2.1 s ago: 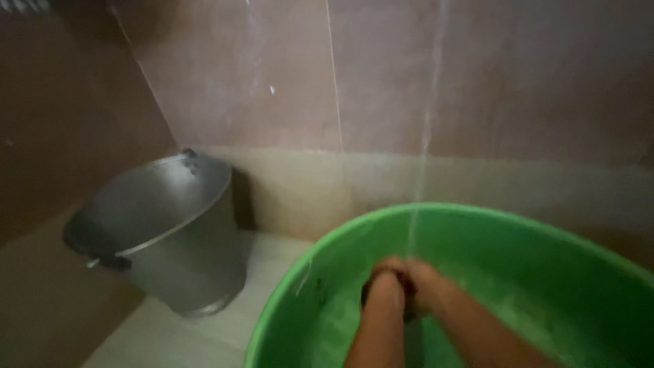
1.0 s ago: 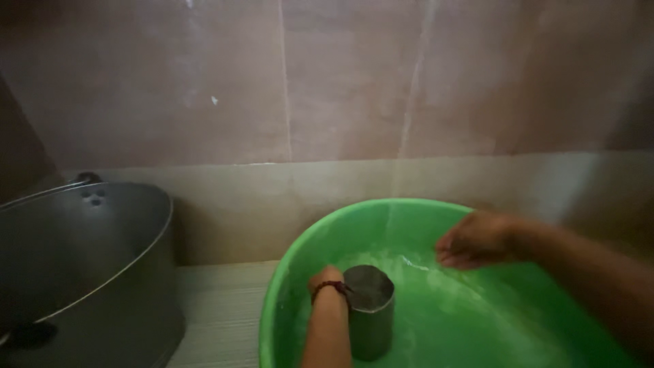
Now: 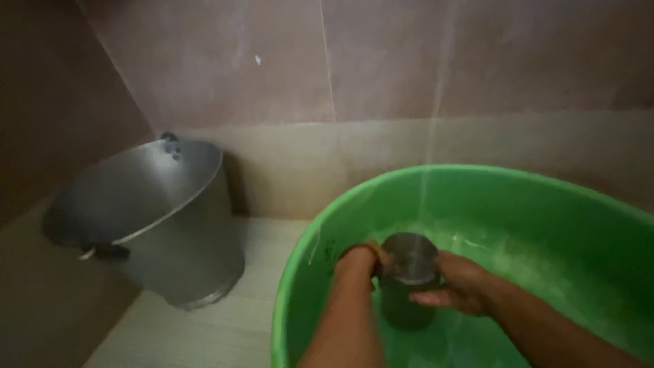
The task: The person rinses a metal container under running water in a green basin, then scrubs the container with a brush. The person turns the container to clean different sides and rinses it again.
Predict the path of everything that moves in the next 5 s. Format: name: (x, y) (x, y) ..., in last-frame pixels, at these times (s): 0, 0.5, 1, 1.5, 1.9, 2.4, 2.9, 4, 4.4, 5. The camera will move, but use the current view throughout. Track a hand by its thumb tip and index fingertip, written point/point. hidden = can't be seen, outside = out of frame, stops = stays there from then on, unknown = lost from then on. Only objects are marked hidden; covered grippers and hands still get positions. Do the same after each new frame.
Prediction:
small cylindrical metal container: (410, 282) (421, 290) (426, 287) stops
left hand: (392, 268)/(380, 268) (385, 270)/(378, 270) (385, 255)/(383, 250) (372, 253)/(377, 248) (372, 253)/(383, 243) (364, 252)/(380, 241) (366, 248)/(379, 240) (378, 247)/(390, 235) (379, 247)/(390, 236) (388, 241)/(394, 233)
right hand: (430, 261)/(417, 260) (432, 269)/(419, 272) (460, 256)/(459, 254) (460, 264)/(454, 264) (459, 261)/(455, 256) (458, 261)/(454, 256) (460, 261)/(453, 253) (462, 251)/(455, 245) (460, 255)/(452, 249) (455, 246)/(448, 243)

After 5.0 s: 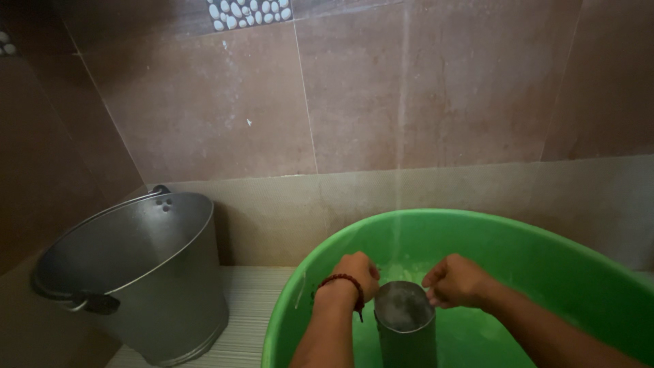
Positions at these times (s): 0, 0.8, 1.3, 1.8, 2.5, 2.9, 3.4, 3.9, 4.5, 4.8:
left hand: (370, 284)/(376, 277) (341, 233)/(363, 225) (349, 245)/(372, 250) (354, 246)/(376, 257) (353, 248)/(372, 260) (350, 248)/(369, 261) (349, 249)/(368, 260) (350, 247)/(371, 253) stops
right hand: (433, 289)/(427, 286) (454, 244)/(429, 241) (445, 254)/(425, 264) (439, 247)/(419, 278) (440, 249)/(423, 280) (438, 251)/(422, 271) (432, 253)/(417, 262) (428, 255)/(416, 261) (422, 266)/(416, 264) (421, 266)/(416, 268)

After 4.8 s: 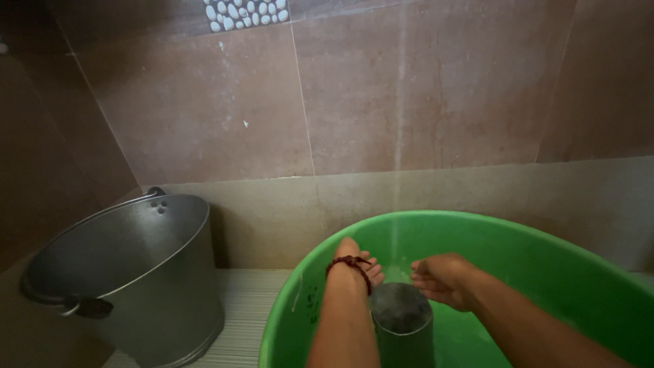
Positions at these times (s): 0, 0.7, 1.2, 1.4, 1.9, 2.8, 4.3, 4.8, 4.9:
left hand: (350, 246)/(367, 254) (350, 247)/(365, 258) (352, 247)/(370, 261) (356, 251)/(373, 268) (375, 262)/(378, 280) (389, 276)/(379, 285) (374, 291)/(369, 293) (385, 291)/(382, 285) (390, 287)/(388, 282)
right hand: (418, 268)/(413, 270) (421, 269)/(413, 273) (416, 268)/(409, 273) (416, 274)/(411, 281) (403, 289)/(394, 304) (395, 299)/(390, 297) (392, 319)/(399, 325) (406, 299)/(408, 306) (408, 311)/(412, 312)

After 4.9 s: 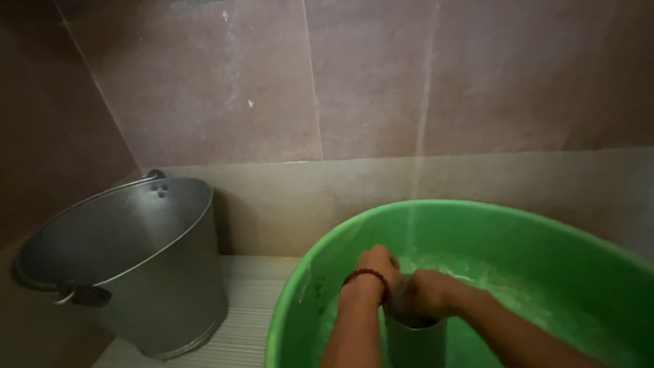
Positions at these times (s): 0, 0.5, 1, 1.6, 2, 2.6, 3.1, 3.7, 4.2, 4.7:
small cylindrical metal container: (416, 327) (416, 327) (416, 327) (416, 327) (416, 327) (433, 329) (429, 322) (427, 323) (428, 327) (423, 325)
left hand: (398, 274)/(395, 268) (415, 288)/(392, 285) (414, 281)/(397, 282) (405, 269)/(400, 266) (399, 281)/(386, 269) (381, 267)/(361, 261) (370, 263)/(348, 259) (369, 260)/(349, 256) (362, 259)/(349, 254) (376, 266)/(367, 258)
right hand: (414, 298)/(418, 298) (419, 298)/(409, 295) (417, 293)/(410, 290) (407, 274)/(410, 278) (409, 292)/(416, 287) (428, 298)/(430, 300) (436, 292)/(432, 292) (435, 294)/(427, 294) (439, 299)/(431, 298) (433, 300)/(427, 299)

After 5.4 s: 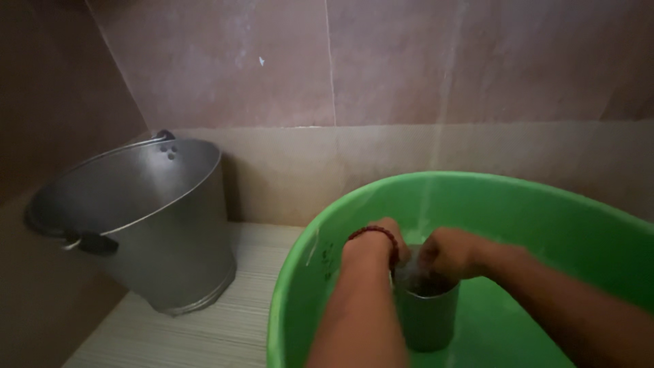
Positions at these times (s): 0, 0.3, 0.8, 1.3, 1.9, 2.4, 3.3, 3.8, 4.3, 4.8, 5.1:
left hand: (394, 257)/(390, 247) (402, 250)/(396, 246) (397, 254)/(391, 257) (394, 253)/(390, 251) (396, 248)/(396, 250) (394, 253)/(399, 252) (388, 262)/(389, 261) stops

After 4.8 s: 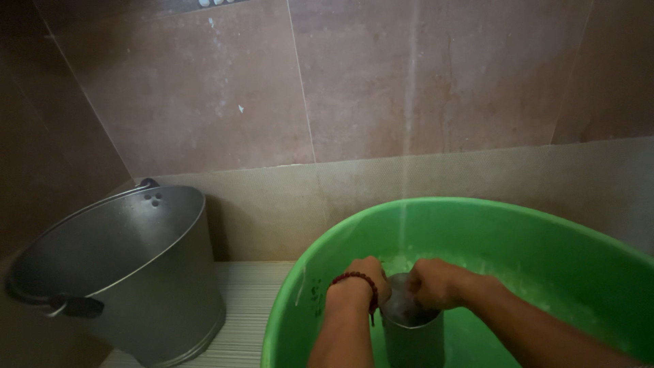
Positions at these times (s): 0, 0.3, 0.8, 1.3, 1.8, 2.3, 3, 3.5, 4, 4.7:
black scrub brush with blue bristles: hidden hidden hidden hidden hidden hidden outside outside (359, 244) (446, 296)
left hand: (375, 291)/(375, 291) (375, 290)/(376, 288) (384, 274)/(379, 270) (387, 289)/(382, 278) (362, 281)/(361, 274) (152, 334)/(156, 325) outside outside (340, 189)/(355, 219) (432, 264)/(455, 293)
right hand: (421, 300)/(416, 300) (418, 299)/(413, 300) (414, 285)/(410, 288) (415, 301)/(419, 300) (404, 304)/(412, 301) (259, 311)/(256, 308) outside (149, 362)/(167, 366) (415, 245)/(416, 253) (610, 329)/(606, 329)

